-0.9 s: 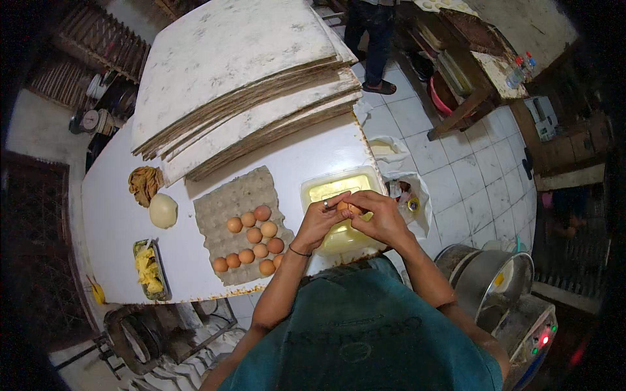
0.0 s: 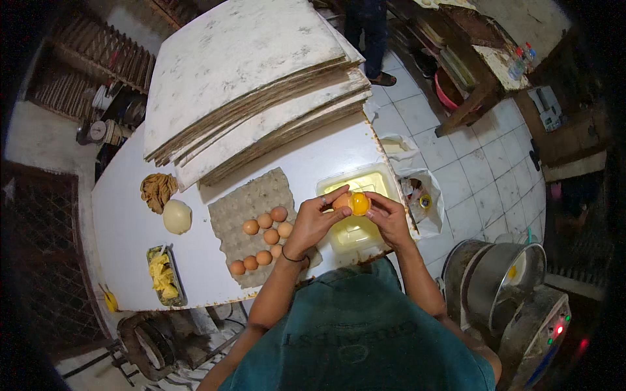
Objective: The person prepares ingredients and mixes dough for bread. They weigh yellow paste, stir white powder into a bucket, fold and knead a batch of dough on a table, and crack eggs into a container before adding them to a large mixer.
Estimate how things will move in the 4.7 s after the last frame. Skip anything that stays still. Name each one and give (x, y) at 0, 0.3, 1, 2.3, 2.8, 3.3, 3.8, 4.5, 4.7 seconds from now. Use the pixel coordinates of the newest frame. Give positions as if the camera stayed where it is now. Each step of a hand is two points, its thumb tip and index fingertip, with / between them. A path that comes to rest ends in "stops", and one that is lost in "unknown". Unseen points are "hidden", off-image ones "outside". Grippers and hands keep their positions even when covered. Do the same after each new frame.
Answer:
brown eggshell half: (350, 202) (342, 204) (342, 206) (342, 211) (339, 213) (326, 212) (322, 215) (335, 218) (341, 217)
brown eggshell half: (363, 204) (367, 207) (380, 205) (373, 209) (368, 210) (369, 197) (368, 202) (365, 208) (368, 210)
yellow egg yolk: (359, 203) (363, 205) (376, 204) (359, 209) (345, 211) (333, 208) (329, 212) (343, 216) (350, 216)
left hand: (350, 211)/(347, 189) (339, 206)/(342, 189) (347, 217)/(349, 196) (353, 227)/(347, 197) (347, 229)/(340, 198) (334, 227)/(324, 196) (332, 230)/(323, 198) (347, 232)/(343, 200) (352, 231)/(349, 200)
right hand: (366, 213)/(364, 194) (372, 214)/(367, 194) (386, 217)/(384, 192) (373, 224)/(373, 198) (373, 224)/(373, 198) (378, 216)/(363, 201) (374, 218)/(366, 195) (374, 222)/(369, 194) (376, 223)/(373, 195)

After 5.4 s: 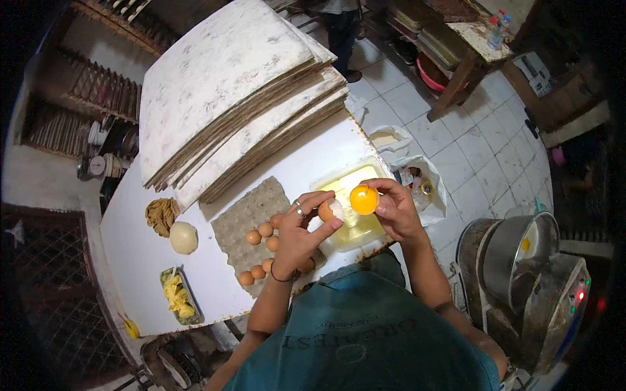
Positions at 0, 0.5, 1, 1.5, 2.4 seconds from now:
brown eggshell half: (330, 210) (343, 208) (384, 190) (432, 184) hidden
brown eggshell half: (368, 200) (447, 206) (548, 257) (546, 246) hidden
yellow egg yolk: (364, 199) (441, 201) (548, 253) hidden hidden
left hand: (340, 222)/(333, 194) (344, 217)/(340, 199) (385, 197)/(379, 177) (429, 188)/(419, 169) (323, 263)/(320, 252)
right hand: (378, 209)/(368, 184) (456, 218)/(453, 191) (550, 258)/(551, 256) (549, 247)/(547, 244) (377, 214)/(371, 208)

